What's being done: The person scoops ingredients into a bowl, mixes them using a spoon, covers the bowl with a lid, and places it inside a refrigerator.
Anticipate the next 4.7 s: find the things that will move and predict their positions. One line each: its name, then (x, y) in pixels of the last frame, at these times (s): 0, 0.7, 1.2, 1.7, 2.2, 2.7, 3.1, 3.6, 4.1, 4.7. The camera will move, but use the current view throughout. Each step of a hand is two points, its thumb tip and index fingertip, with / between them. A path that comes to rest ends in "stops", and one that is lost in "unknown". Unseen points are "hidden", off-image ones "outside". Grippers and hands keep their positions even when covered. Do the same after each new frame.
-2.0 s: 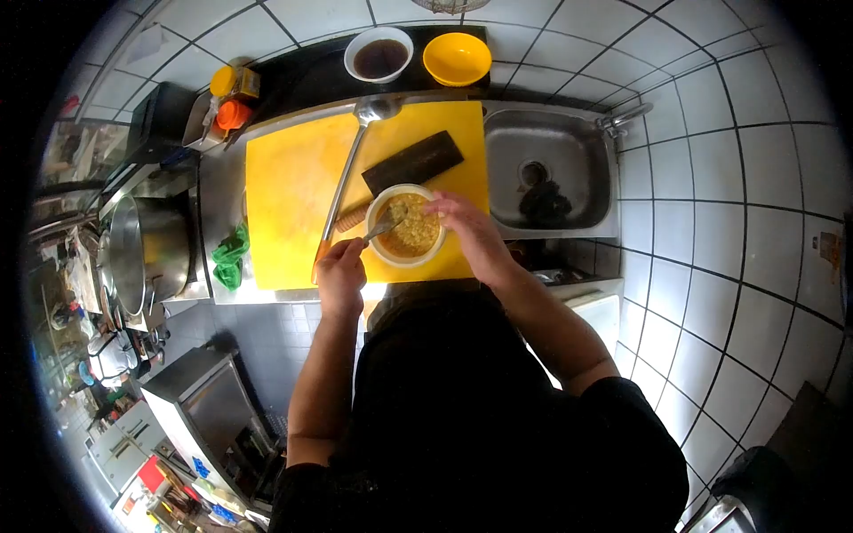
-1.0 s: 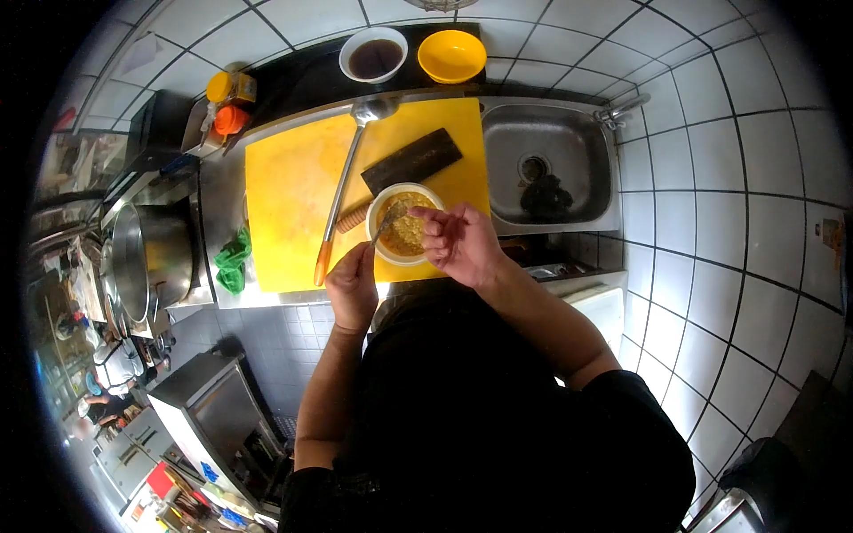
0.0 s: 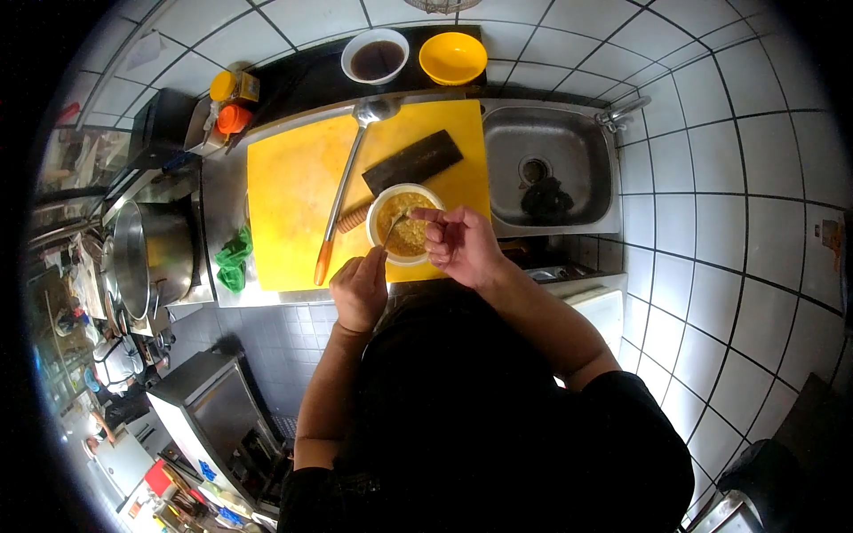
metal spoon: (393, 229) (385, 228) (386, 239) (392, 219) (390, 217) (413, 224) (394, 215) (398, 210) (418, 223) (407, 219)
left hand: (382, 255)/(380, 250) (373, 252)/(371, 253) (377, 252)/(377, 255) (383, 246)/(385, 248) (383, 237)/(384, 239) (399, 239)/(396, 244) (384, 240)/(387, 240) (392, 230)/(392, 234) (402, 235)/(397, 240) (396, 224)/(390, 224)
right hand: (448, 215)/(414, 216) (578, 516)/outside (477, 205)/(468, 196) (455, 216)/(466, 220) (453, 224)/(459, 220) (452, 222)/(458, 221) (459, 222)/(464, 220) (457, 219)/(463, 220) (455, 221)/(461, 220) (467, 216)/(473, 212)

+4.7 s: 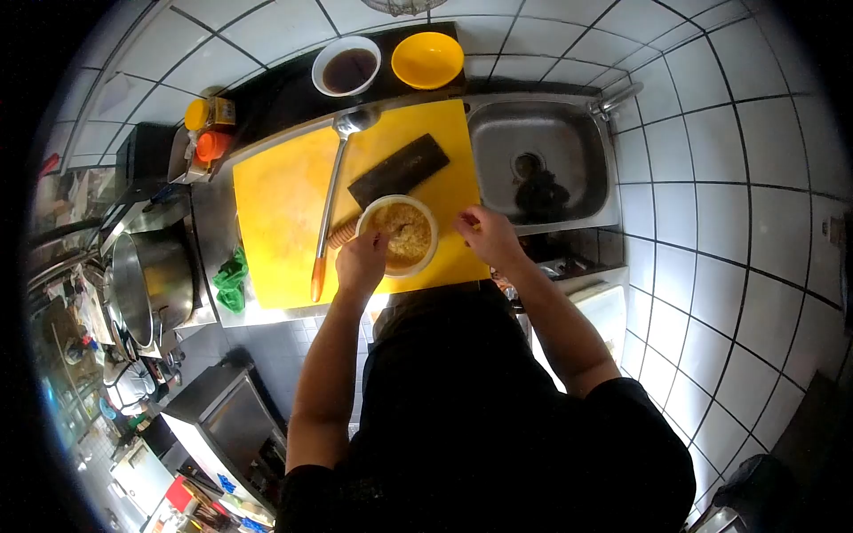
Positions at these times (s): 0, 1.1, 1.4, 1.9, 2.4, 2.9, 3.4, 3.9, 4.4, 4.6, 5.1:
white bowl of minced mixture: (400, 235) (400, 235) (400, 235) (400, 235) (400, 235) (400, 243) (399, 249) (399, 248) (401, 249) (402, 256) (328, 321)
metal spoon: (396, 232) (400, 237) (388, 240) (393, 236) (377, 246) (383, 253) (386, 260) (384, 261) (387, 264) (385, 268) (313, 342)
left hand: (385, 238)/(379, 239) (384, 250)/(380, 250) (370, 255)/(369, 255) (378, 244)/(376, 245) (363, 258)/(353, 251) (382, 273)/(380, 271) (386, 280)/(383, 276) (384, 279)/(383, 275) (390, 284)/(388, 274) (388, 288)/(387, 279) (323, 360)/(320, 345)
right hand: (456, 224)/(463, 218) (438, 231)/(445, 228) (443, 233)/(449, 230) (437, 234)/(442, 230) (438, 234)/(444, 232) (542, 162)/(549, 155) (592, 127)/(595, 122) (563, 121)/(559, 128) (628, 121)/(620, 120) (594, 134)/(587, 139) (544, 185)/(547, 169)

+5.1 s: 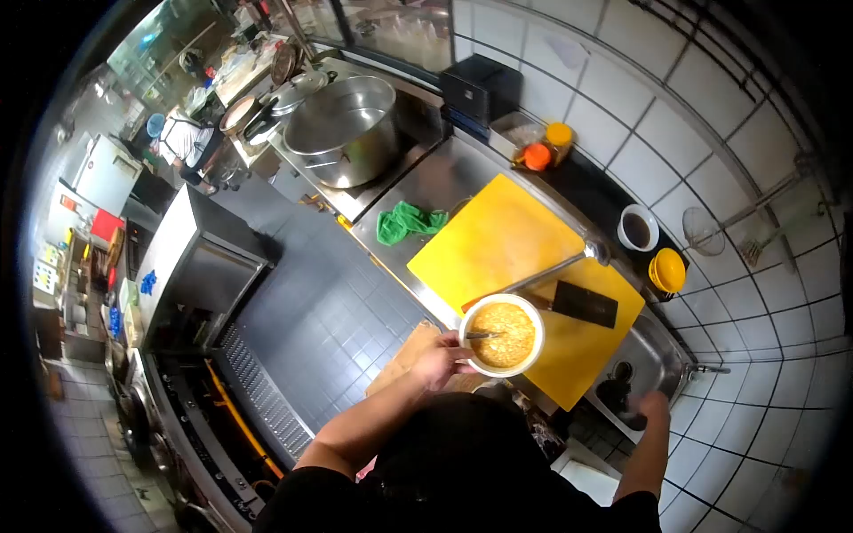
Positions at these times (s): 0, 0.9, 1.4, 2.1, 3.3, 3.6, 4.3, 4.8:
white bowl of minced mixture: (503, 334) (255, 348) (203, 294) (168, 243) (156, 217) (154, 211) (150, 183) (138, 200)
metal spoon: (484, 334) (250, 358) (198, 303) (163, 250) (153, 219) (152, 213) (149, 182) (137, 199)
left hand: (473, 351)/(478, 340) (255, 374)/(253, 367) (201, 312)/(201, 308) (164, 256)/(165, 255) (158, 220)/(157, 223) (156, 213)/(155, 216) (152, 182)/(152, 184) (141, 199)/(140, 201)
right hand: (643, 386)/(650, 379) (334, 311)/(347, 298) (284, 263)/(296, 255) (216, 223)/(223, 215) (188, 177)/(190, 177) (186, 173)/(187, 173) (181, 145)/(182, 143) (150, 171)/(150, 172)

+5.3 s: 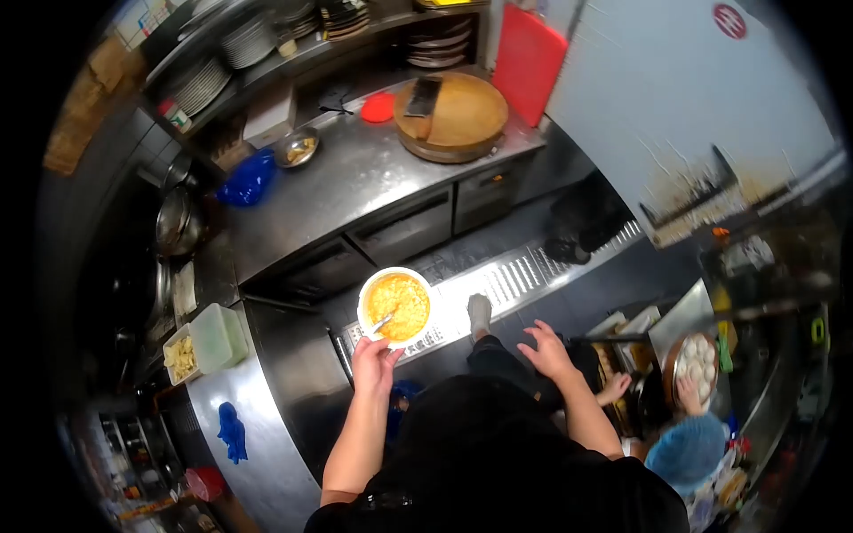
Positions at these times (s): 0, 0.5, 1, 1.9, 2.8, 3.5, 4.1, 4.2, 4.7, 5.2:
white bowl of minced mixture: (397, 306) (372, 204) (376, 142) (376, 142) hidden (374, 148) (392, 121) (405, 121) stops
metal spoon: (384, 321) (361, 213) (363, 140) (363, 140) hidden hidden hidden hidden hidden hidden
round red lid: (380, 108) (380, 108) (380, 108) (348, 95) (378, 151) (377, 155) (397, 133) (410, 131) stops
left hand: (384, 340)/(381, 333) (365, 231)/(361, 230) (345, 147)/(340, 153) (335, 94)/(336, 95) (356, 155)/(357, 158) (356, 158)/(357, 156) (365, 124)/(369, 123) (379, 121)/(383, 120) stops
right hand: (522, 347)/(528, 330) (506, 211)/(509, 200) (500, 228)/(512, 225) (424, 120)/(439, 111) (403, 151)/(408, 157) (397, 148)/(396, 150) (417, 124)/(417, 126) (428, 126)/(429, 128) (436, 122)/(435, 122) (435, 118)/(433, 118)

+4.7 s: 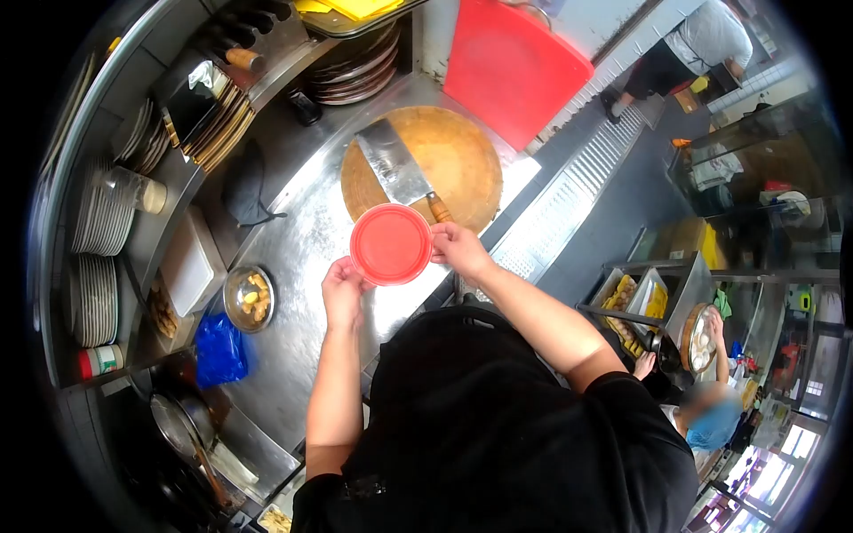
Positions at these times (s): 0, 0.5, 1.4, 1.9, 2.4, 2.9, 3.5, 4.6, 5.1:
white bowl of minced mixture: (392, 247) (390, 244) (387, 250) (383, 252) (383, 253) (396, 259) (597, 274) (691, 187) (694, 116)
round red lid: (392, 244) (390, 241) (384, 248) (381, 250) (381, 250) (394, 257) (603, 274) (694, 185) (695, 114)
left hand: (360, 264)/(360, 260) (361, 268)/(358, 262) (361, 275)/(358, 265) (357, 277)/(355, 266) (353, 276)/(351, 264) (358, 274)/(359, 255) (572, 261)/(571, 246) (669, 162)/(655, 156) (610, 100)/(591, 95)
right hand: (433, 239)/(429, 236) (428, 232)/(424, 230) (428, 241)/(423, 245) (427, 242)/(422, 246) (425, 238)/(422, 243) (442, 254)/(432, 252) (622, 284)/(619, 287) (701, 201)/(697, 199) (705, 125)/(699, 124)

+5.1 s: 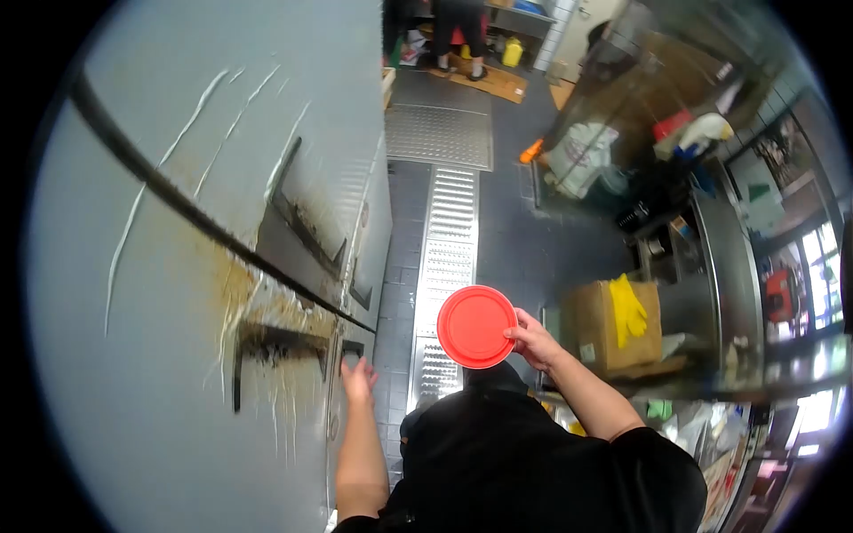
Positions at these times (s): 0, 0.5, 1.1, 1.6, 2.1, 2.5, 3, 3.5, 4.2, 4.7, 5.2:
white bowl of minced mixture: (477, 328) (432, 238) (418, 370) (373, 395) (320, 372) (374, 387) (388, 408) (375, 422) (331, 372) (273, 364) hidden
round red lid: (477, 326) (431, 238) (417, 371) (362, 391) (312, 370) (372, 386) (388, 409) (374, 422) (325, 368) (269, 359) hidden
grey refrigerator door: (346, 400) (352, 418) (404, 432) (456, 465) (430, 453) stops
left hand: (363, 360)/(344, 358) (376, 349)/(369, 351) (510, 462)/(499, 447) (553, 488)/(534, 491) (527, 481)/(525, 490) (487, 446)/(484, 445) (418, 420)/(414, 415) (395, 432)/(384, 438) (403, 432)/(387, 440) (396, 416)/(382, 422) (402, 421)/(390, 422)
right hand: (505, 331)/(500, 314) (446, 217)/(425, 211) (416, 355)/(400, 358) (367, 385)/(358, 386) (325, 365)/(314, 363) (372, 378)/(362, 377) (383, 402)/(373, 408) (369, 412)/(360, 421) (336, 355)/(325, 362) (272, 358)/(263, 357) unknown

